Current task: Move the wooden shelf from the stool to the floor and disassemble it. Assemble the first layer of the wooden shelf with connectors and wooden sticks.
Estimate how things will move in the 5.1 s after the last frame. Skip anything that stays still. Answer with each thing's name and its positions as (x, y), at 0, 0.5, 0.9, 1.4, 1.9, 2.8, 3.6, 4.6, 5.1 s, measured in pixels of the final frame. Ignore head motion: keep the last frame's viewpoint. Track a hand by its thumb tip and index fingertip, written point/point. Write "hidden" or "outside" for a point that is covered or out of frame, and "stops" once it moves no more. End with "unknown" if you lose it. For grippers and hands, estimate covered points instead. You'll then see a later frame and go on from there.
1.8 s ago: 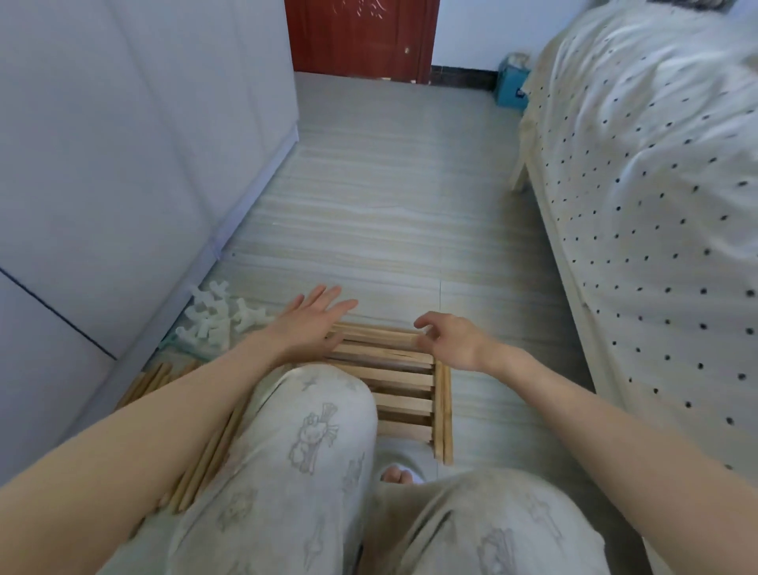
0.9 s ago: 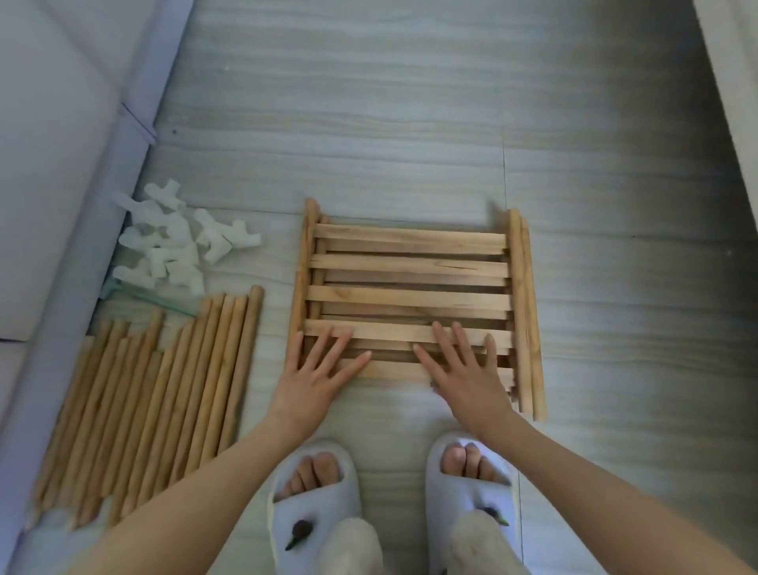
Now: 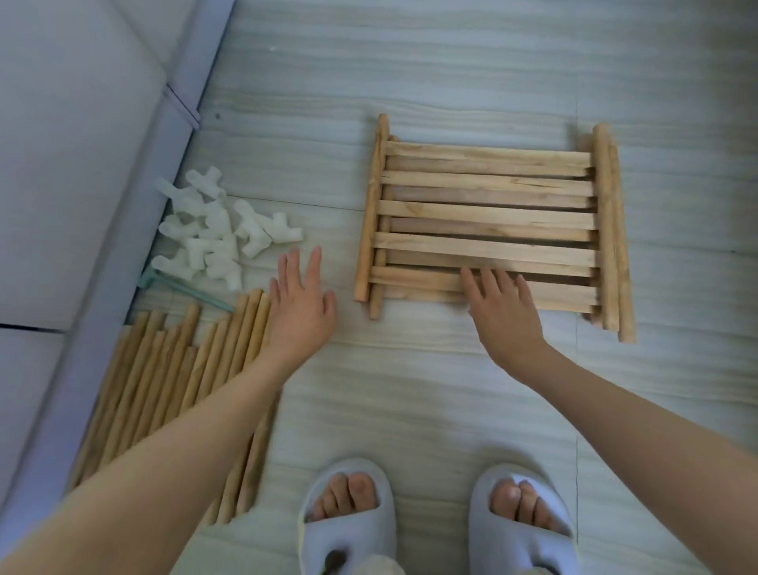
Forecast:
slatted wooden shelf panel: (488, 218) (483, 202) (486, 134) (598, 319) (569, 405) (556, 401) (568, 406) (567, 418) (585, 443)
white three-way plastic connector: (281, 229) (289, 233) (291, 163) (167, 202) (281, 289) (262, 248) (340, 316) (357, 312) (357, 341)
left hand: (324, 292)/(313, 247) (273, 239)/(284, 219) (285, 164)/(271, 163) (67, 130)/(84, 114) (242, 229)/(261, 207) (234, 184)/(280, 159) (318, 207)/(356, 217) (341, 223)/(353, 258) (361, 236)/(366, 264)
right hand: (484, 319)/(470, 262) (465, 264)/(470, 254) (469, 119)/(481, 116) (573, 262)/(643, 261) (532, 373)/(578, 378) (442, 356)/(456, 339) (437, 354)/(451, 338) (438, 364)/(458, 346) (441, 382)/(464, 365)

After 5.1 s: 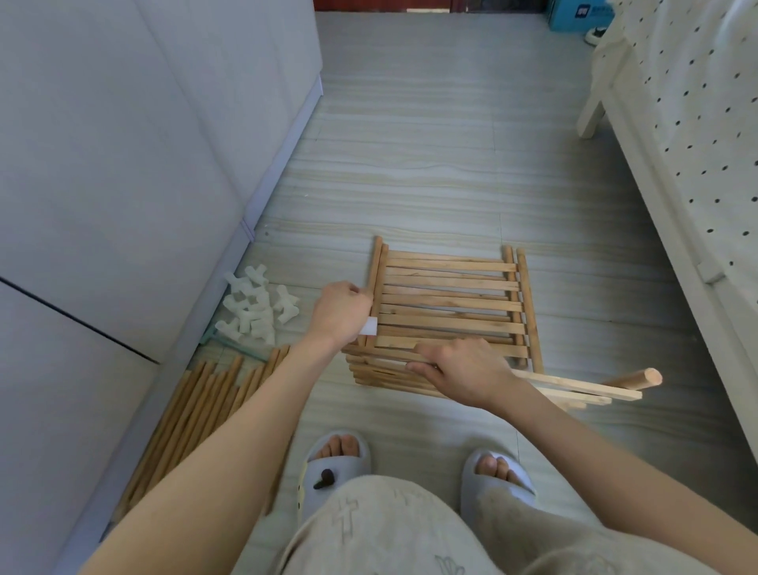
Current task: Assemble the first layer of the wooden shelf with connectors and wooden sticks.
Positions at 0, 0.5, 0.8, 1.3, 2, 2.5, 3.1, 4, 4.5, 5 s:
slatted wooden shelf panel: (468, 377) (455, 355) (454, 354) (456, 349) (464, 370) (479, 377) (479, 377) (485, 400) (479, 394) (477, 396)
white three-way plastic connector: (364, 325) (350, 292) (350, 292) (352, 286) (347, 308) (366, 321) (366, 321) (362, 342) stops
round wooden stick: (287, 427) (287, 427) (292, 416) (296, 392) (376, 284) (376, 301) (492, 276) (512, 320) (541, 348) (519, 344)
left hand: (365, 289)/(367, 303) (315, 365)/(307, 356) (311, 400)/(298, 385) (313, 375)/(307, 357) (337, 220)/(361, 241) (349, 243)/(364, 260) (373, 254)/(384, 255) (359, 297)/(367, 322) stops
right hand: (404, 359)/(418, 359) (403, 339)/(422, 347) (402, 342)/(417, 346) (405, 336)/(428, 340) (408, 316)/(409, 331) (382, 345)/(387, 342) (496, 307)/(491, 300) (519, 352)/(511, 321) (512, 340)/(519, 328) (491, 344)/(502, 323)

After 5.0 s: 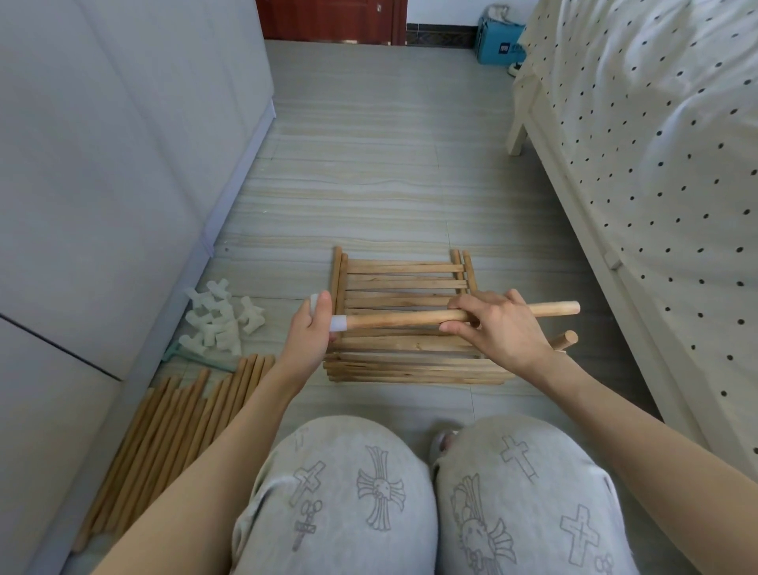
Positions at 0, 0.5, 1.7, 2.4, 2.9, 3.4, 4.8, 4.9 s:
slatted wooden shelf panel: (429, 359) (434, 361) (440, 352) (438, 345) (439, 347) (433, 343) (409, 307) (409, 307)
white three-way plastic connector: (328, 318) (330, 313) (330, 306) (331, 294) (333, 298) hidden (325, 240) (325, 244)
round wooden stick: (459, 315) (451, 324) (442, 311) (444, 308) (446, 309) (443, 304) (431, 250) (437, 257)
white three-way plastic connector: hidden hidden hidden hidden hidden hidden (237, 328) (253, 328)
left hand: (321, 291)/(332, 314) (320, 290)/(331, 315) (405, 317)/(393, 309) (396, 310)/(392, 301) (400, 311)/(395, 302) (373, 307)/(376, 294) (241, 327)/(239, 323) (247, 320)/(246, 314)
right hand: (441, 323)/(449, 306) (423, 324)/(424, 326) (545, 322)/(541, 327) (541, 313)/(537, 314) (543, 311)/(537, 317) (458, 344)/(456, 324) (404, 278)/(412, 277) (405, 282)/(411, 280)

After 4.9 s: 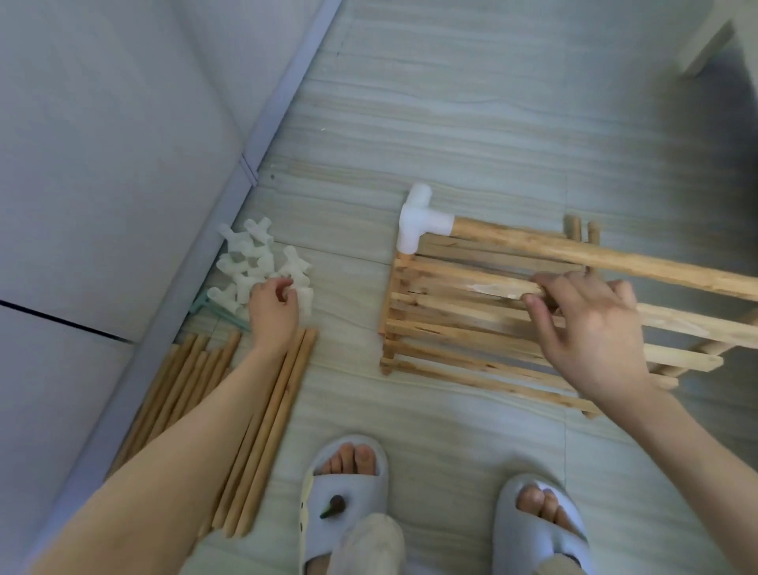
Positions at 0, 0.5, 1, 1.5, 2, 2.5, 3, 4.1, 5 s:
slatted wooden shelf panel: (533, 332) (553, 379) (578, 422) (605, 448) (614, 465) (584, 432) (589, 434) (581, 428) (580, 421)
white three-way plastic connector: (419, 218) (414, 246) (405, 287) (415, 304) (419, 315) (404, 304) (404, 305) (400, 302) (370, 303)
round wooden stick: (604, 257) (615, 319) (637, 354) (666, 375) (674, 387) (625, 364) (621, 363) (610, 357) (599, 344)
white three-way plastic connector: (294, 296) (431, 283) (557, 338) (565, 351) (575, 381) outside outside outside outside
left hand: (286, 287)/(286, 277) (395, 215)/(437, 233) (556, 276)/(593, 296) (561, 282)/(599, 307) (576, 311)/(619, 333) (574, 335)/(586, 318) (569, 333)/(579, 316) (559, 333)/(558, 315) (518, 310)/(526, 301)
right hand: (533, 289)/(538, 283) (537, 346)/(538, 336) (595, 376)/(580, 368) (591, 357)/(556, 352) (609, 362)/(551, 352) outside outside outside outside

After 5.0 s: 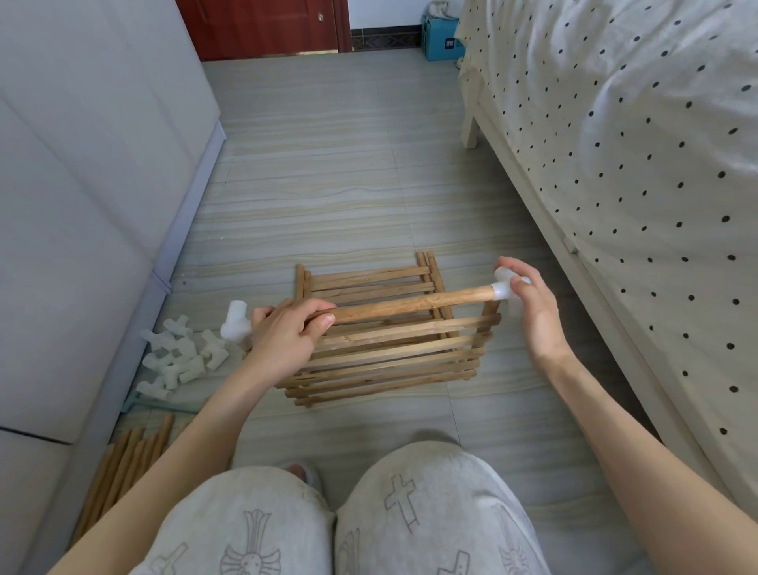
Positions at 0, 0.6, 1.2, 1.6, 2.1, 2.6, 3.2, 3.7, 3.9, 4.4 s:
slatted wooden shelf panel: (385, 358) (404, 322) (394, 337) (415, 355) (411, 353) (419, 359) (413, 354) stops
white three-way plastic connector: (237, 324) (250, 345) (262, 378) (283, 381) (306, 386) (311, 382) (307, 413) (308, 409) stops
round wooden stick: (379, 311) (355, 294) (283, 335) (284, 362) (285, 362) (289, 366) (285, 381) (287, 379) stops
white three-way plastic connector: (507, 286) (443, 226) (326, 266) (290, 315) (273, 320) (282, 328) (285, 337) (290, 337) stops
left hand: (326, 304)/(336, 300) (310, 327)/(325, 322) (255, 312)/(274, 308) (298, 297)/(309, 311) (268, 297)/(279, 313) (280, 309)/(287, 324) (263, 294)/(280, 300) (268, 295)/(275, 298) (267, 300)/(273, 297) (267, 292)/(270, 292)
right hand: (510, 279)/(494, 260) (456, 204)/(417, 179) (347, 273)/(342, 267) (310, 318)/(312, 312) (306, 325)/(310, 313) (312, 335)/(316, 324) (300, 330)/(310, 327) (304, 331)/(312, 323) stops

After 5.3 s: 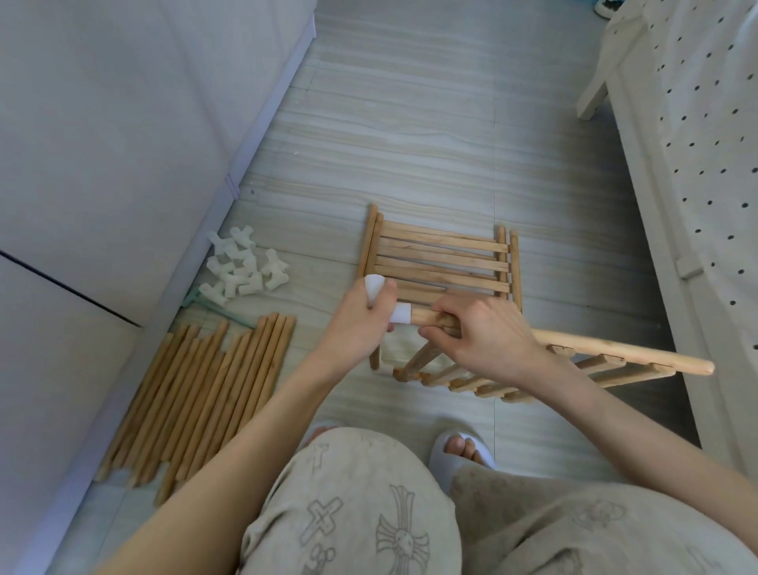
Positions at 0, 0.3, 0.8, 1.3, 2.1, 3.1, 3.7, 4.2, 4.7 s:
slatted wooden shelf panel: (521, 362) (523, 370) (504, 336) (543, 292) (576, 319) (568, 314) (583, 315) (535, 390) (512, 391)
white three-way plastic connector: (384, 370) (385, 370) hidden hidden hidden (362, 326) (397, 301) (388, 393) (396, 376)
round wooden stick: (375, 349) (376, 356) (364, 277) hidden hidden hidden (398, 241) (386, 335) (384, 335)
white three-way plastic connector: (386, 301) (390, 310) (467, 163) outside (622, 31) (490, 91) (430, 137) (409, 262) (391, 282)
left hand: (390, 275)/(395, 296) (394, 283)/(394, 298) (427, 166)/(449, 189) outside (570, 75)/(610, 71) (542, 52)/(496, 140) (444, 122)/(439, 162) (417, 248)/(411, 239) (411, 270)/(399, 271)
right hand: (417, 323)/(431, 324) (422, 335)/(435, 336) (508, 194)/(494, 217) outside/(577, 43) (644, 88)/(601, 123) (497, 159)/(510, 130) (481, 173)/(479, 157) (438, 293)/(453, 315) (419, 323)/(420, 325)

